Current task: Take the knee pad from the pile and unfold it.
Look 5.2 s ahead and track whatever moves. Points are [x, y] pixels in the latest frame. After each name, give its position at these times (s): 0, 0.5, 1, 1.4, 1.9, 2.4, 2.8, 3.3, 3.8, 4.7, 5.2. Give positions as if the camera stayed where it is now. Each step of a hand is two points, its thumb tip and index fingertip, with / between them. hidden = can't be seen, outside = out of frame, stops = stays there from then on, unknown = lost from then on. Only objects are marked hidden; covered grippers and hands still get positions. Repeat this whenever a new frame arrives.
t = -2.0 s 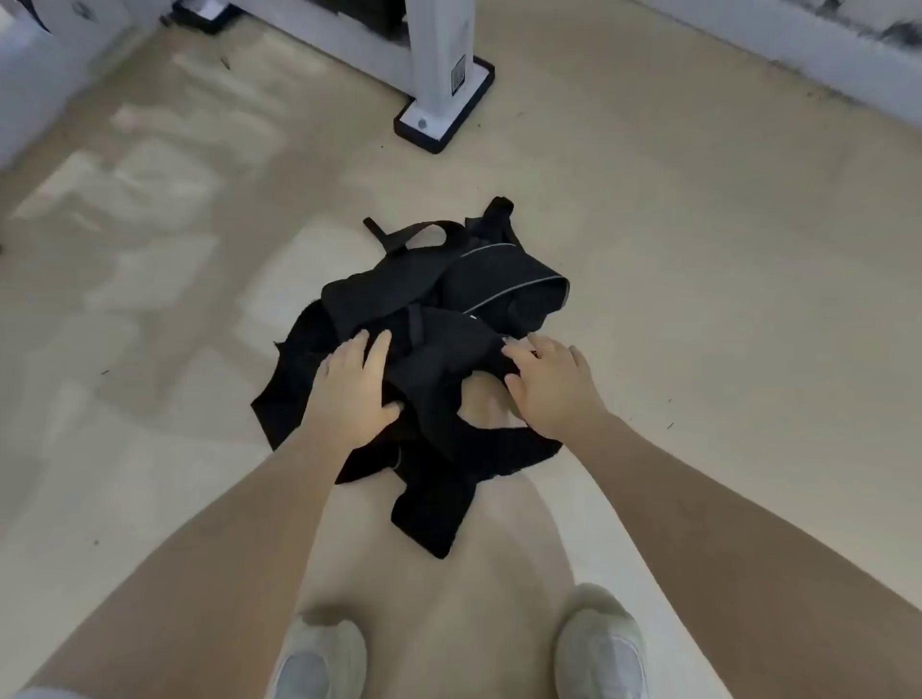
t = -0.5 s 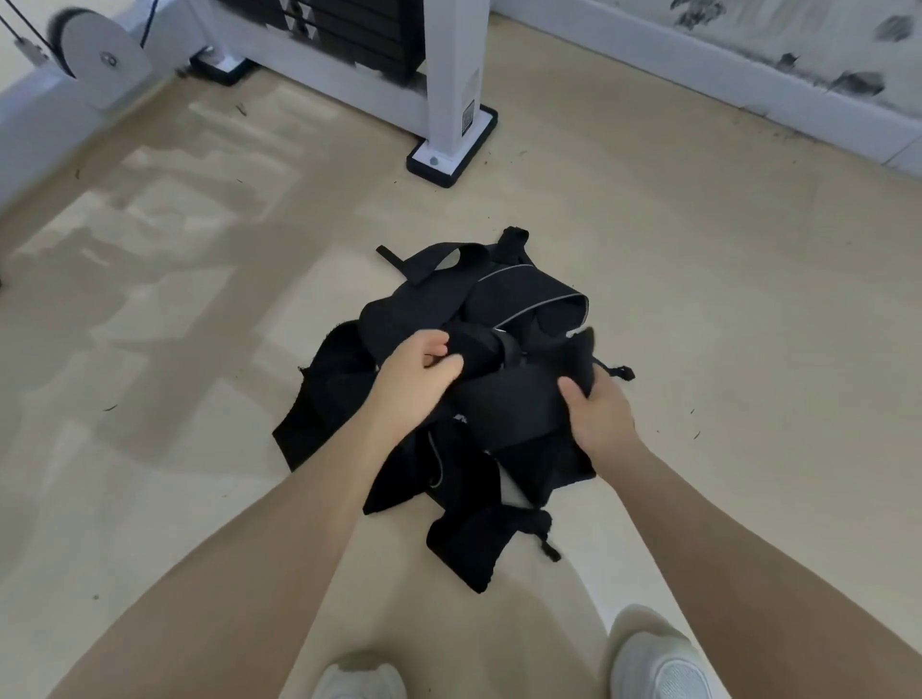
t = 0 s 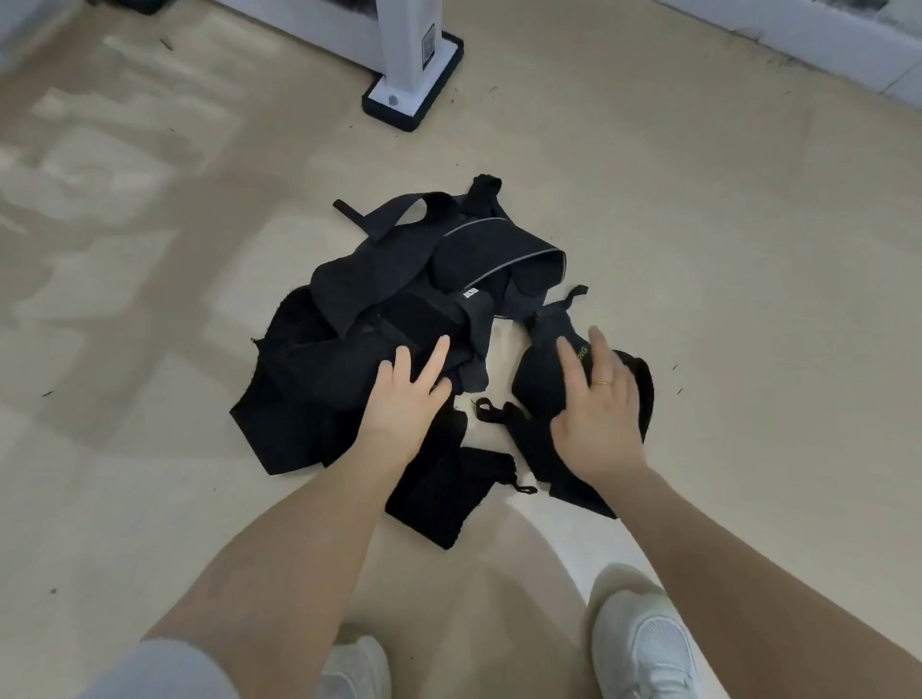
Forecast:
black wrap with white NCYO label: [441, 487] [349, 433] [402, 346] [526, 333] [582, 366] [681, 413] [764, 447] [905, 436] [854, 401] [743, 374] [744, 386]
black wrap with yellow XUEYING logo: [569, 378] [586, 348] [586, 348] [586, 348] [586, 348] [586, 348] [586, 348] [586, 348] [586, 348] [586, 348] [592, 393]
left hand: [416, 427]/[442, 375] [307, 354]/[297, 343] [405, 300]/[406, 280] [428, 260]/[491, 306] [504, 226]/[518, 218] [709, 289]/[710, 252] [832, 367]/[915, 321] [895, 409]/[875, 361] [825, 395]/[805, 392] [668, 469]/[685, 405] [606, 434]/[582, 347]
right hand: [574, 428]/[567, 357] [461, 417]/[471, 405] [426, 301]/[413, 286] [588, 273]/[547, 271] [615, 406]/[606, 389] [677, 349]/[648, 343] [851, 347]/[796, 365] outside [872, 280]/[856, 274] [696, 384]/[717, 335] [603, 401]/[625, 365]

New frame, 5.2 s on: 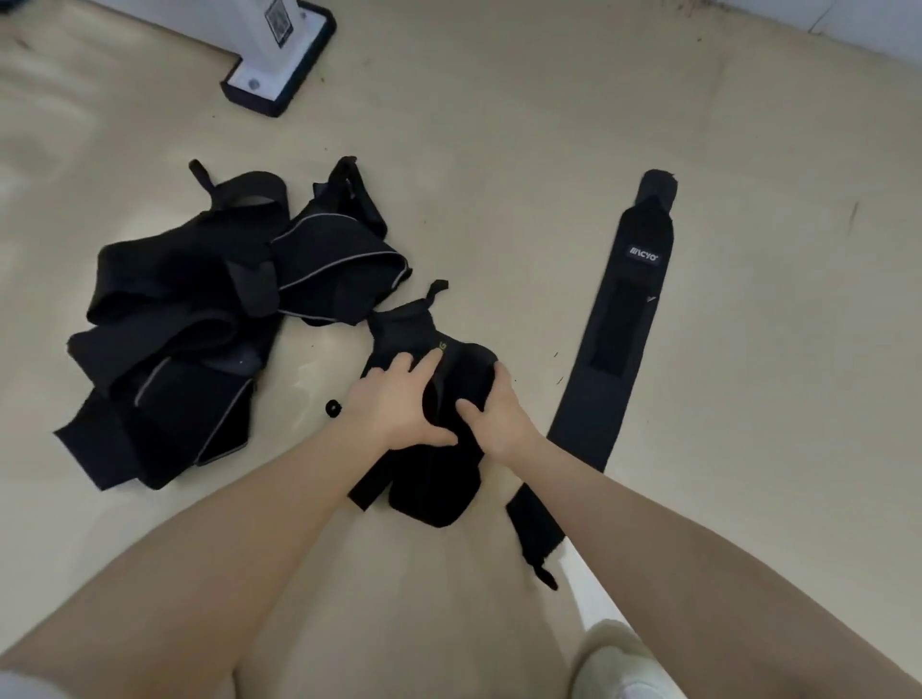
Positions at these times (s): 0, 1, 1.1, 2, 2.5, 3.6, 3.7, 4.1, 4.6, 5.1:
black wrap with yellow XUEYING logo: [439, 389] [379, 353] [381, 354] [424, 310] [455, 380] [487, 369] [482, 380] [486, 374] [529, 364] [517, 332]
black wrap with grey BOKEERSI logo: [382, 476] [222, 434] [201, 443] [267, 466] [309, 472] stops
left hand: [456, 433]/[438, 339] [363, 395]/[363, 341] [404, 422]/[360, 313] [347, 338]/[344, 348] [427, 294]/[441, 268] [486, 339]/[506, 348] [509, 316]/[533, 334] [432, 235]/[484, 266] [505, 359]/[491, 403] [485, 353]/[481, 365]
right hand: [458, 397]/[494, 356] [421, 338]/[410, 334] [431, 342]/[413, 341] [447, 304]/[442, 282] [465, 466]/[437, 421] [584, 358]/[596, 292] [530, 386]/[505, 312] [503, 347]/[474, 335] [572, 323]/[578, 255] [565, 245]/[583, 254]

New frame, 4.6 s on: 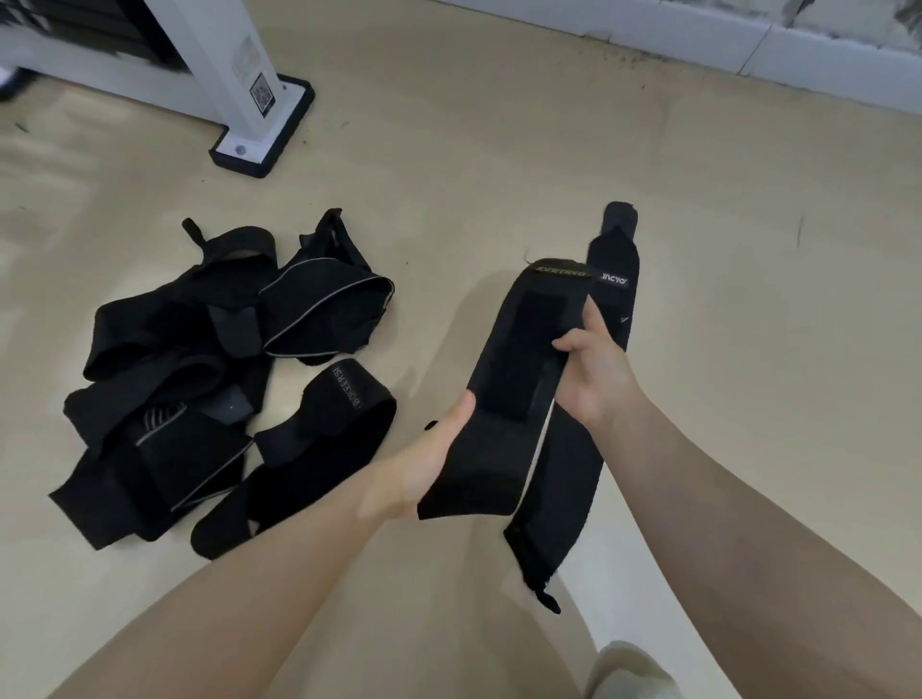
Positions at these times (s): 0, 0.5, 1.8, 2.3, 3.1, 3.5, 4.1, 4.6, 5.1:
black wrap with yellow XUEYING logo: [511, 389] [500, 365] [495, 368] [498, 354] stops
black wrap with grey BOKEERSI logo: [303, 454] [303, 454] [303, 454] [327, 462] [338, 450] [346, 450] [524, 490] [716, 470] [715, 361]
left hand: [488, 386]/[480, 430] [472, 382]/[469, 394] [416, 486]/[409, 482] [338, 444]/[310, 378] [329, 301]/[343, 290] [301, 297]/[409, 350] [513, 513]/[524, 519] [712, 498]/[710, 500] [661, 431]/[634, 408]
right hand: [548, 348]/[549, 285] [540, 276]/[557, 282] [468, 461]/[460, 396] [370, 437]/[380, 393] [361, 437]/[344, 387] [375, 438]/[374, 373] [678, 312]/[699, 262] [727, 386]/[746, 328] [722, 347]/[765, 335]

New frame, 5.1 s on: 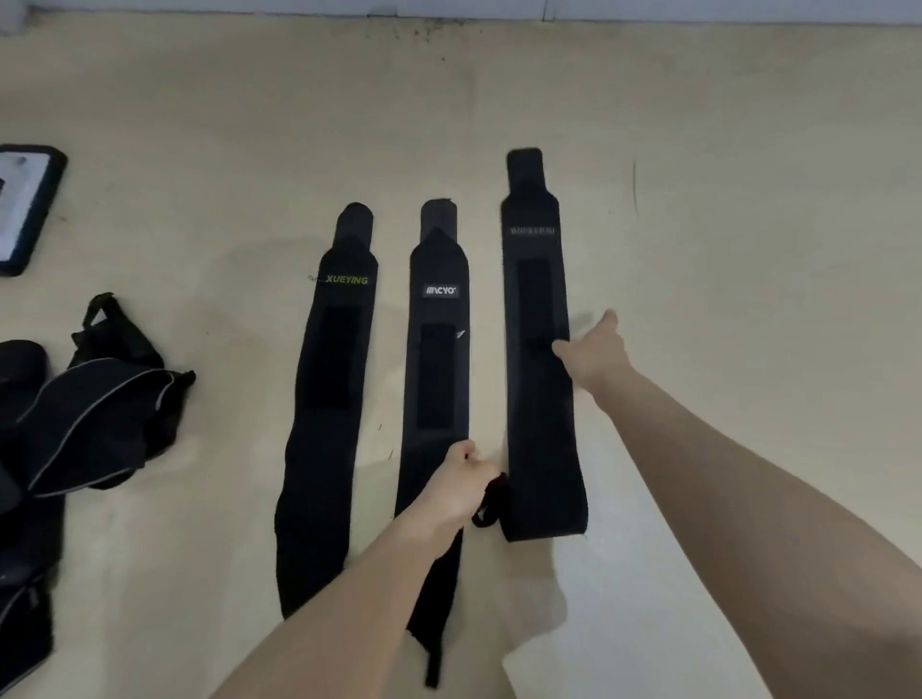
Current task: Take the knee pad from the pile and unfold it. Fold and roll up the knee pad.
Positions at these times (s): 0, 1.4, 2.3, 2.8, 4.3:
black wrap with grey BOKEERSI logo: [540, 368] [535, 408] [511, 403] stops
second black wrap with yellow XUEYING logo: hidden hidden hidden outside [101, 587]
bunch of tangled black wraps: [22, 483] [22, 483] [1, 500] outside outside
left hand: [501, 462]/[483, 434] [467, 562]/[460, 522] outside outside [57, 609]/[67, 529]
right hand: [558, 341]/[606, 312] [534, 606]/[513, 511] [43, 601]/[58, 548] outside [102, 543]/[132, 539]

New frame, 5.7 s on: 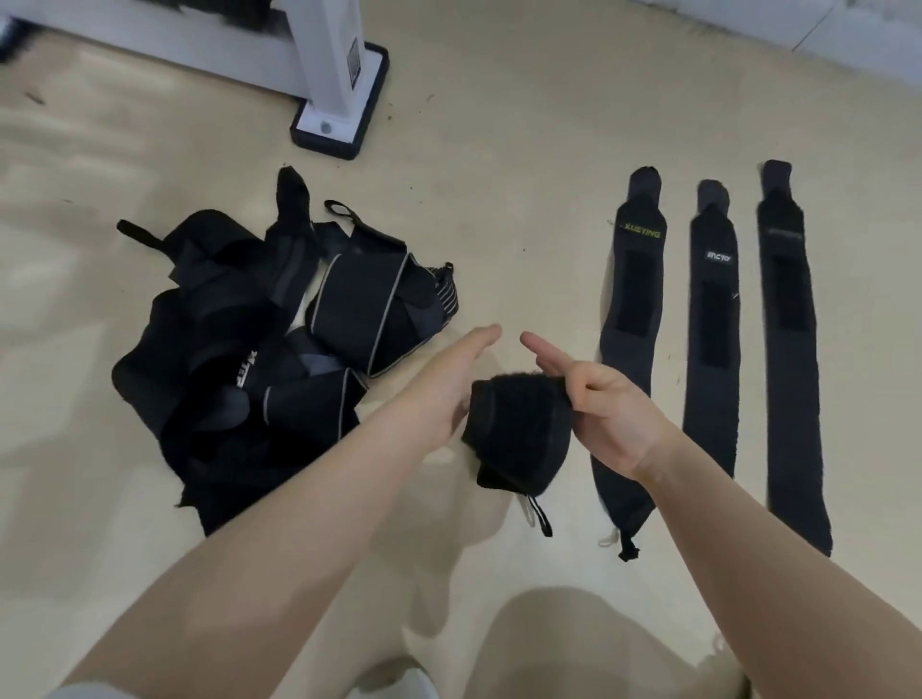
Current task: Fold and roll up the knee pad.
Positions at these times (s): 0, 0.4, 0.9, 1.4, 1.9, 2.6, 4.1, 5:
second black wrap with yellow XUEYING logo: [519, 429] [530, 429] [547, 411] [578, 386] [633, 452] [708, 437] [638, 418] [629, 437]
left hand: [501, 331]/[495, 356] [536, 384]/[547, 377] [548, 363]/[562, 350] [573, 352]/[604, 331] [651, 500]/[643, 504] [709, 462]/[711, 479] [584, 437]/[596, 450] [601, 469]/[585, 471]
right hand: [547, 402]/[577, 408] [620, 421]/[607, 386] [587, 338]/[587, 297] [599, 342]/[603, 316] [671, 319]/[667, 304] [700, 305]/[684, 302] [667, 413]/[671, 433] [641, 536]/[623, 523]

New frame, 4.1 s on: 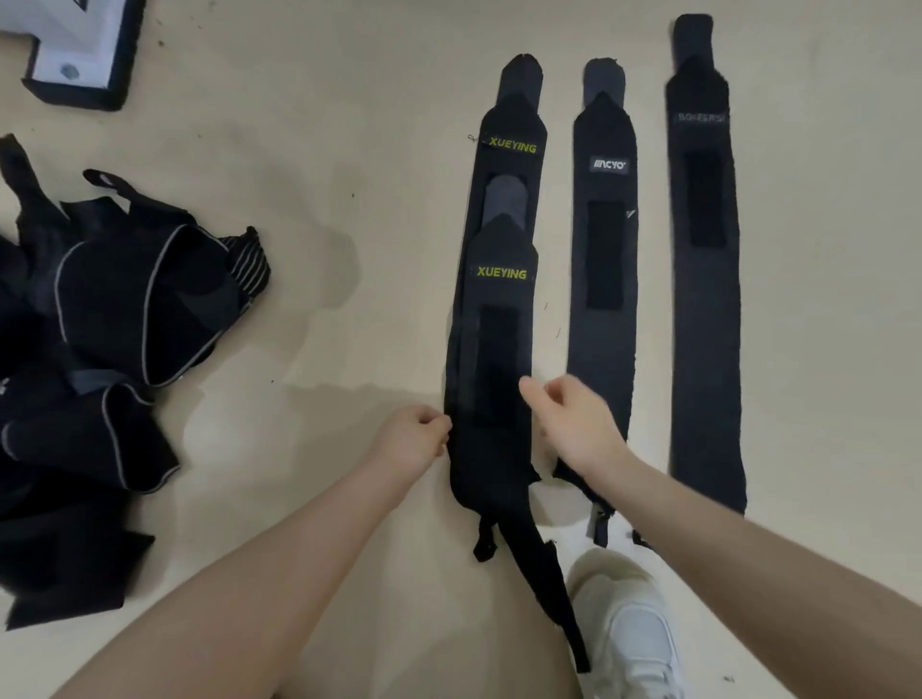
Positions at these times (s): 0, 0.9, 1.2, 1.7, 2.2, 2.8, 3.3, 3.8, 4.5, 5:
second black wrap with yellow XUEYING logo: [494, 389] [489, 411] [479, 419] [485, 430] [478, 417] [463, 391] stops
black pad with grey piping: [89, 435] [89, 435] [89, 435] [89, 435] [89, 435] [89, 435] [144, 420] [145, 429] [225, 460] [269, 430]
bunch of tangled black wraps: [29, 360] [29, 360] [29, 360] [29, 360] [29, 360] [29, 360] [29, 360] [29, 360] [128, 382] [142, 376]
left hand: [442, 416]/[451, 431] [460, 452]/[450, 453] [445, 449]/[426, 448] [485, 511]/[484, 440] [448, 556]/[470, 442] [105, 456]/[79, 384] [107, 433]/[100, 408] [34, 416]/[95, 425] [38, 480]/[73, 471] [165, 511]/[161, 396]
right hand: [520, 381]/[534, 402] [498, 527]/[487, 509] [474, 549]/[479, 550] [493, 582]/[487, 581] [484, 546]/[470, 474] [168, 467]/[171, 413] [181, 437]/[147, 391] [158, 395]/[128, 393] [275, 404]/[244, 433] [202, 520]/[181, 437]

